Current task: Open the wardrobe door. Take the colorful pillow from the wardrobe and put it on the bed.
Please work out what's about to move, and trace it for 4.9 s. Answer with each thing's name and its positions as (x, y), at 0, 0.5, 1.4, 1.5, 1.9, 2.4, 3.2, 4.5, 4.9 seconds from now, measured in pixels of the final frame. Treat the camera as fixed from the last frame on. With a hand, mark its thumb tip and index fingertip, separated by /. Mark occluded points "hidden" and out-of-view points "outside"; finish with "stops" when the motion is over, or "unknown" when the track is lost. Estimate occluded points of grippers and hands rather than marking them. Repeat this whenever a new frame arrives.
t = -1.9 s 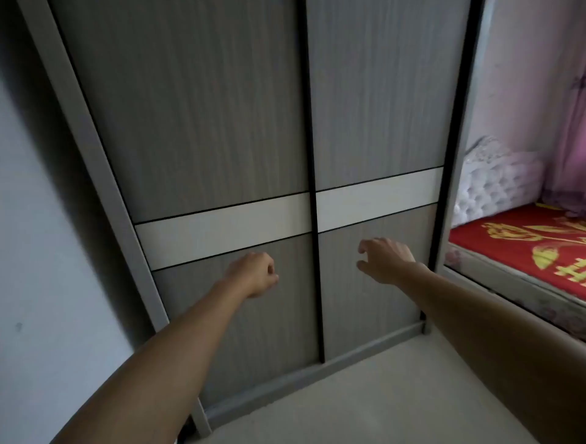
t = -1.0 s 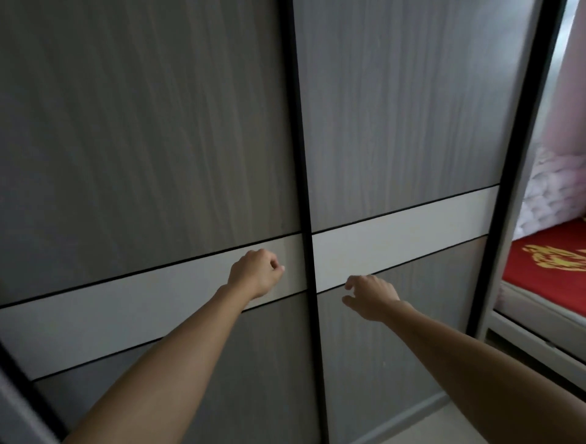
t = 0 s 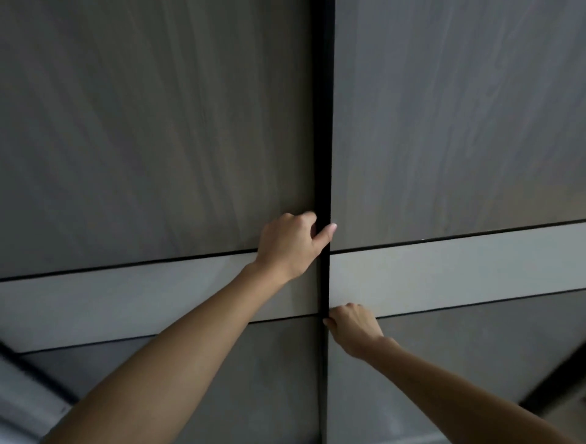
gray sliding wardrobe door: (462, 201) (340, 207) (56, 215) (42, 221) (104, 219) (277, 195) (277, 195) hidden hidden
colorful patterned pillow: hidden hidden hidden hidden hidden (435, 373) (435, 373) (435, 373) (421, 365)
left hand: (334, 223)/(305, 240) (218, 234)/(194, 257) outside outside outside (50, 299)/(45, 311) (470, 399)/(454, 388) (408, 377)/(404, 375) (386, 356)/(375, 343)
right hand: (327, 315)/(336, 323) (240, 326)/(251, 330) (66, 353)/(87, 352) (61, 356)/(78, 355) (68, 356)/(84, 352) (178, 380)/(194, 375) outside (446, 367)/(449, 364) (427, 349)/(432, 330)

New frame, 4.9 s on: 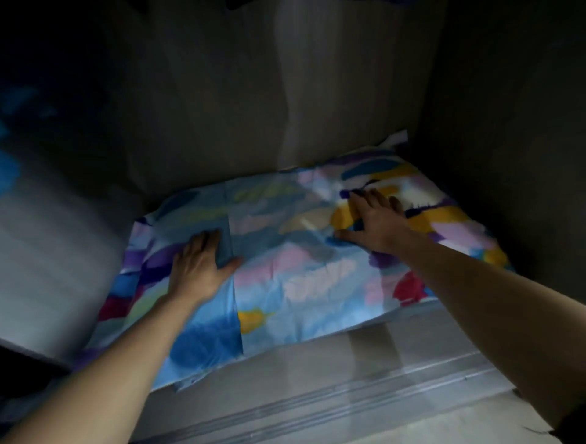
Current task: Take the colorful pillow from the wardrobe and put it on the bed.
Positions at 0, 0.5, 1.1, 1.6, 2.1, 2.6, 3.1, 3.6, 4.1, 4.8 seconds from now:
colorful patterned pillow: (288, 256) (288, 249) (310, 258) hidden hidden hidden hidden hidden hidden hidden
left hand: (237, 259)/(215, 232) (235, 252)/(236, 251) (211, 244)/(208, 251) (204, 374)/(184, 388) unknown
right hand: (337, 232)/(353, 192) (341, 217)/(343, 222) (351, 238)/(362, 243) outside unknown

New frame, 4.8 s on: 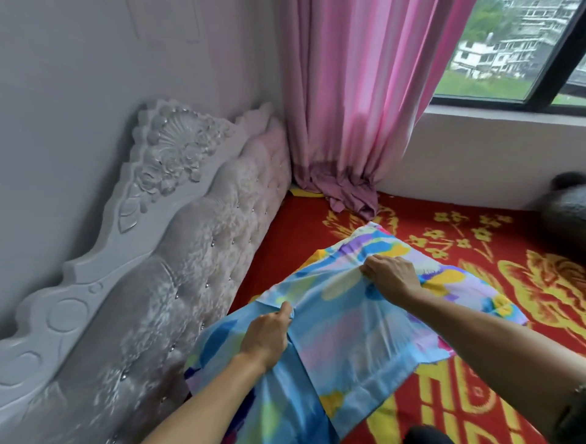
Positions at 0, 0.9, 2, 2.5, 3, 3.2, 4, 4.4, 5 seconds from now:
colorful patterned pillow: (339, 330) (327, 225) (307, 231) (308, 243) stops
left hand: (287, 319)/(287, 317) (301, 228)/(301, 226) (306, 226)/(306, 226) (283, 246)/(272, 245) (278, 273)/(273, 269) (278, 270)/(274, 272) (307, 260)/(301, 261) (271, 280)/(264, 282) (189, 409)/(181, 404)
right hand: (365, 271)/(371, 272) (338, 183)/(342, 188) (320, 196)/(321, 198) (321, 238)/(325, 229) (321, 271)/(326, 261) (322, 272)/(329, 267) (353, 234)/(361, 236) (315, 247)/(321, 246) (262, 343)/(273, 331)

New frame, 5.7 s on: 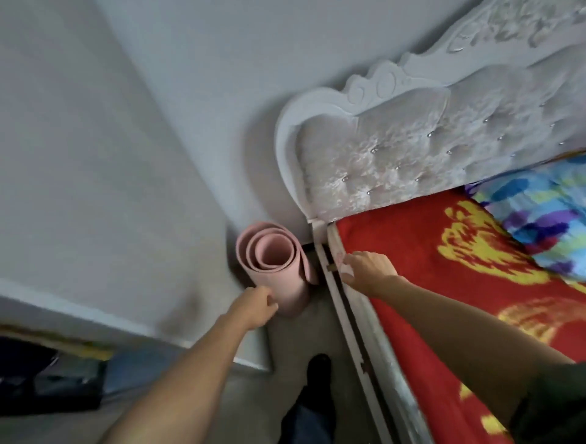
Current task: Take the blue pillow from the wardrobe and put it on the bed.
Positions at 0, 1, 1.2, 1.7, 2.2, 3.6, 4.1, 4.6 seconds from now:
blue pillow: (137, 371) (137, 371) (137, 371) (137, 371) (137, 371) (140, 368) (136, 379) (106, 421)
left hand: (275, 305)/(271, 304) outside outside (108, 403)/(110, 400) (150, 343)/(147, 329) (154, 339)/(157, 337) (162, 363)/(158, 352) (113, 418)/(107, 424)
right hand: (341, 273)/(347, 267) outside outside/(115, 438) (175, 376)/(181, 365) (184, 335)/(187, 318) (191, 329)/(196, 330) (175, 361)/(187, 346) (151, 405)/(153, 398)

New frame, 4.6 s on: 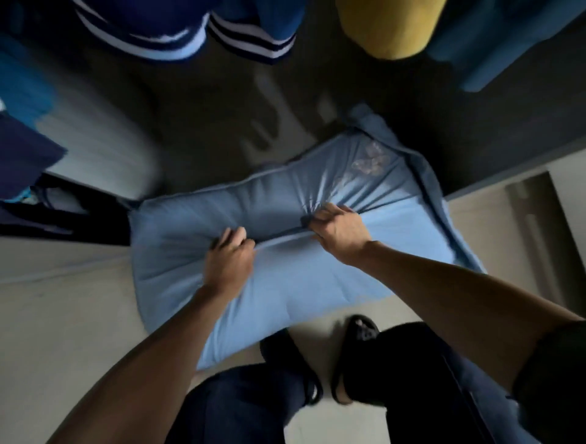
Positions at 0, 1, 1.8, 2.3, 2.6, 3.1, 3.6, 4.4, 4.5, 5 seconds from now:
blue pillow: (298, 247) hidden hidden hidden hidden hidden outside outside outside outside

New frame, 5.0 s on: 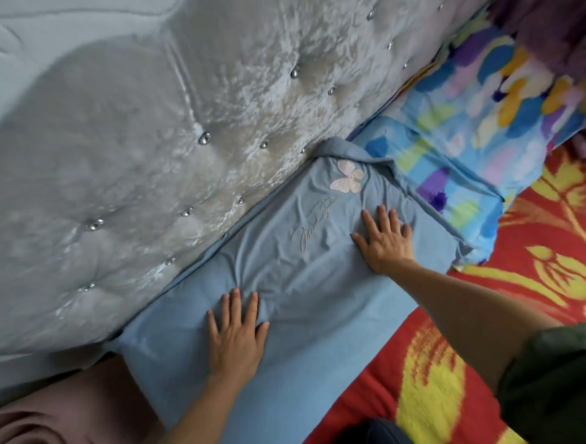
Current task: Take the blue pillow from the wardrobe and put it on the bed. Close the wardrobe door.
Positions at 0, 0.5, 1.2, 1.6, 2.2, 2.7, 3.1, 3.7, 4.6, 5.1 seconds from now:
blue pillow: (298, 293) (295, 322) stops
left hand: (266, 320)/(251, 300) outside outside unknown
right hand: (355, 233)/(367, 212) (310, 389)/(326, 368) outside unknown

